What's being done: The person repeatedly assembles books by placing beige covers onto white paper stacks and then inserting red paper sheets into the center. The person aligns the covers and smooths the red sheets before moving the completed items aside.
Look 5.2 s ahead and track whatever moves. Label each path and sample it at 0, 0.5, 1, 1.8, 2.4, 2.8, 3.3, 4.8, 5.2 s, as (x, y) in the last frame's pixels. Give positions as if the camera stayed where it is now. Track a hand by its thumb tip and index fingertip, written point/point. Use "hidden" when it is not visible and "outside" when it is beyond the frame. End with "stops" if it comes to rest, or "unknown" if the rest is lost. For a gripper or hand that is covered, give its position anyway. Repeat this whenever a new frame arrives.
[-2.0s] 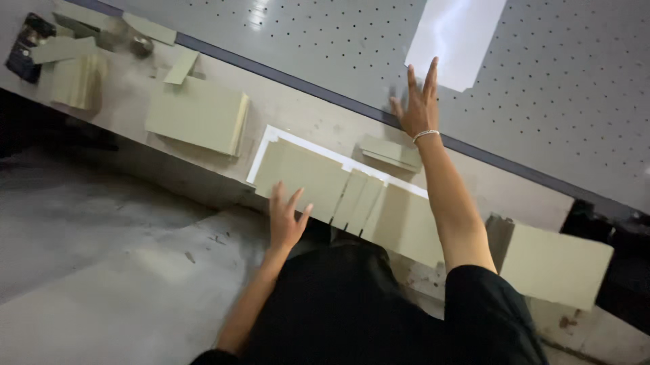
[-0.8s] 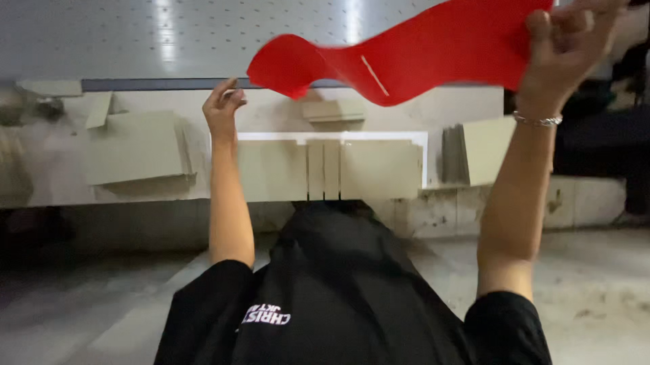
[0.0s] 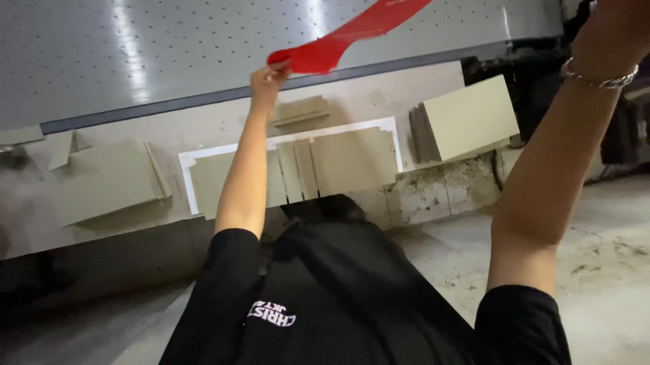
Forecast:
red paper sheet with white back: (350, 35) (276, 148) (286, 172) (288, 173) (289, 173) (290, 175) (290, 173) (291, 170) (294, 168)
left hand: (290, 70)/(290, 64) (145, 156)/(146, 138) (171, 181)/(165, 166) (177, 183)/(174, 166) (181, 181)/(180, 166) (186, 186)/(186, 165) (185, 185)/(185, 161) (226, 163)/(203, 146) (224, 162)/(203, 145)

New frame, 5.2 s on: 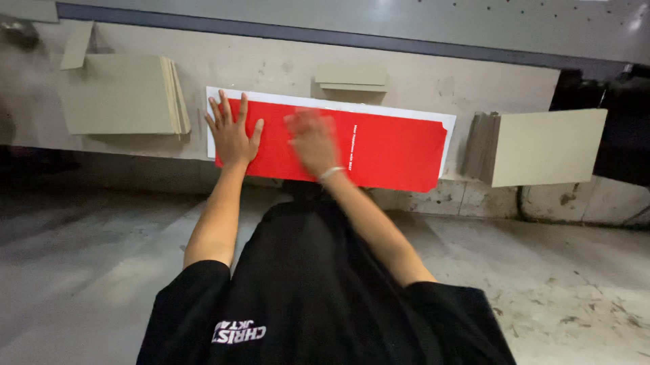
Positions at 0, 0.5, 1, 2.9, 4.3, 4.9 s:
red paper sheet with white back: (335, 143) (335, 143) (335, 143) hidden outside outside
beige cover board: (547, 147) (547, 147) (547, 147) (547, 147) (552, 151) (436, 149)
left hand: (263, 119)/(244, 93) (262, 121)/(245, 95) (295, 128)/(269, 104) unknown
right hand: (289, 140)/(288, 117) (286, 144)/(302, 120) (406, 135)/(426, 117) outside (498, 184)/(511, 165) (414, 177)/(407, 167)

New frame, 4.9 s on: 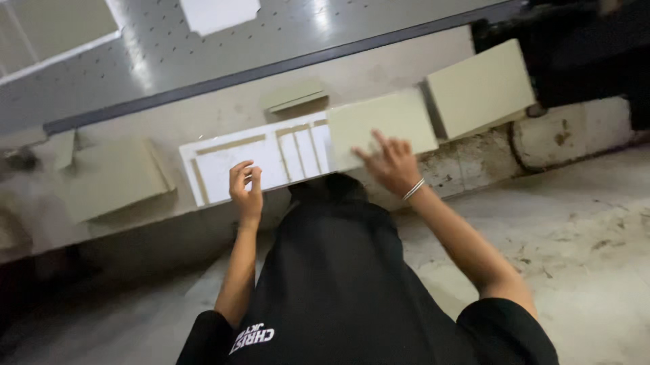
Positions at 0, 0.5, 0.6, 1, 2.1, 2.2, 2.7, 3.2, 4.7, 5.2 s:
beige cover board: (382, 127) (354, 147) (354, 145) (353, 146) (350, 146) stops
beige cover board: (110, 179) (110, 179) (110, 179) (95, 189) (122, 184) (177, 180) (237, 176) (231, 173) stops
narrow beige spine strip: hidden hidden hidden hidden hidden hidden hidden hidden (270, 127) (284, 154)
left hand: (255, 168)/(256, 172) (234, 185)/(237, 188) (223, 183)/(226, 183) (145, 212)/(106, 187) (173, 196)/(173, 186) (220, 198)/(222, 185) (261, 197)/(273, 186) (269, 175)/(261, 156) (274, 152)/(271, 131) (296, 174)/(289, 157)
right hand: (370, 155)/(358, 148) (345, 174)/(331, 163) (345, 174)/(330, 162) (343, 175)/(328, 163) (344, 177)/(332, 163) (343, 176)/(332, 162) (341, 178)/(329, 161) (312, 157)/(313, 140) (313, 164)/(314, 145) (302, 169)/(307, 150)

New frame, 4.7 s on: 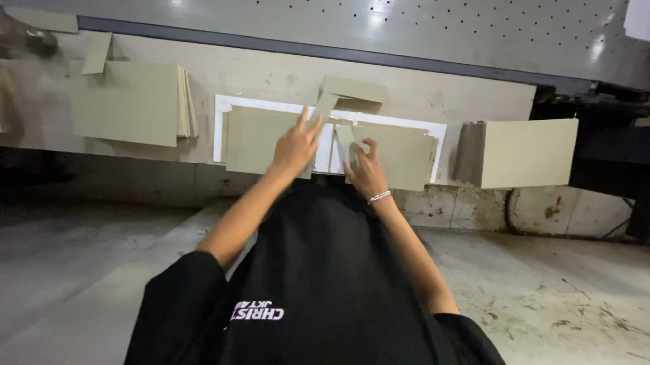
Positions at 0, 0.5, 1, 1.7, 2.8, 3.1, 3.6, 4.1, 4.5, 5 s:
red paper sheet with white back: (639, 18) (639, 18) (639, 18) (639, 18) (639, 18) (639, 18) (639, 18) (639, 18) outside outside
narrow beige spine strip: (323, 114) (323, 143) (324, 141) (324, 147) stops
left hand: (318, 139)/(322, 118) (327, 167)/(326, 148) (326, 163)/(326, 147) (327, 166)/(330, 139) (278, 152)/(259, 128) (269, 141)/(266, 130) (278, 147)/(276, 155) (277, 186)/(276, 200) (281, 175)/(282, 171) (338, 48)/(313, 29)
right hand: (347, 163)/(355, 145) (333, 163)/(344, 146) (335, 161)/(342, 146) (333, 162)/(339, 130) (390, 163)/(400, 150) (400, 165)/(412, 154) (413, 127)/(430, 116) (417, 22)/outside outside (645, 19)/outside

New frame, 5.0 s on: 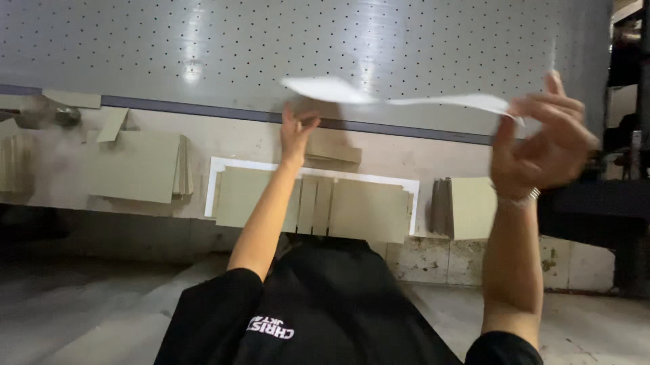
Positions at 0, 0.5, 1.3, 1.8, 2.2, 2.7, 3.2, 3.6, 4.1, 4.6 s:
red paper sheet with white back: (396, 99) (364, 153) (321, 205) (319, 208) (318, 209) (309, 209) (308, 207) (309, 207) (312, 207) (316, 204)
left hand: (316, 119)/(296, 105) (234, 144)/(233, 133) (208, 193)/(216, 176) (207, 197)/(215, 179) (209, 198)/(217, 179) (213, 199)/(221, 177) (213, 195)/(220, 173) (213, 194)/(222, 172) (307, 203)/(305, 184) (261, 184)/(245, 163)
right hand: (512, 106)/(525, 116) (499, 160)/(501, 162) (403, 209)/(407, 201) (405, 209)/(409, 199) (406, 210)/(409, 198) (406, 210)/(410, 198) (406, 208)/(410, 196) (405, 208)/(409, 196) (403, 206)/(411, 198) (342, 194)/(351, 182)

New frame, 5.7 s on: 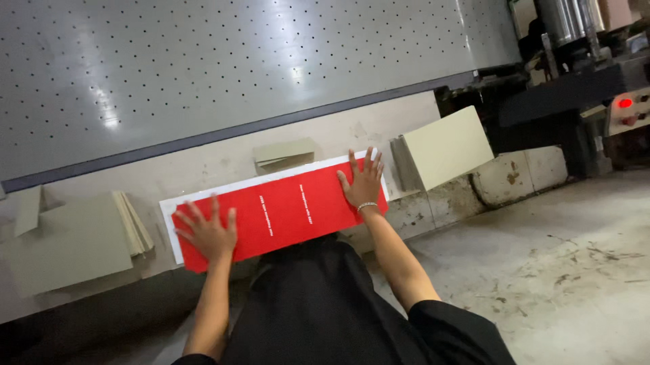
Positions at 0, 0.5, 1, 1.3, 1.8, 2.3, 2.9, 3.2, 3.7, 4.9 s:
red paper sheet with white back: (284, 210) (284, 210) (284, 210) (284, 210) (281, 213) (268, 152) (227, 59) stops
beige cover board: hidden hidden hidden hidden hidden (335, 140) (287, 47) stops
beige cover board: hidden hidden hidden hidden hidden (193, 175) (164, 72) stops
narrow beige spine strip: hidden hidden hidden hidden hidden (256, 154) (219, 61) stops
narrow beige spine strip: hidden hidden hidden hidden hidden (276, 147) (236, 58) stops
beige cover board: (448, 148) (448, 148) (448, 148) (448, 148) (448, 148) (448, 148) (448, 148) (448, 148) (452, 147) (430, 140)
left hand: (239, 209)/(221, 194) (222, 212)/(205, 196) (282, 256)/(280, 225) (281, 243)/(287, 229) (272, 238)/(281, 228) (144, 173)/(128, 169) (226, 188)/(216, 191) (246, 215)/(242, 230) (253, 192)/(253, 205) (270, 202)/(267, 214)
right hand: (337, 172)/(351, 150) (260, 219)/(265, 194) (305, 245)/(290, 216) (307, 232)/(286, 223) (313, 226)/(291, 220) (377, 116)/(380, 109) (347, 148)/(349, 154) (398, 183)/(406, 177) (426, 182)/(425, 159) (415, 162)/(407, 146)

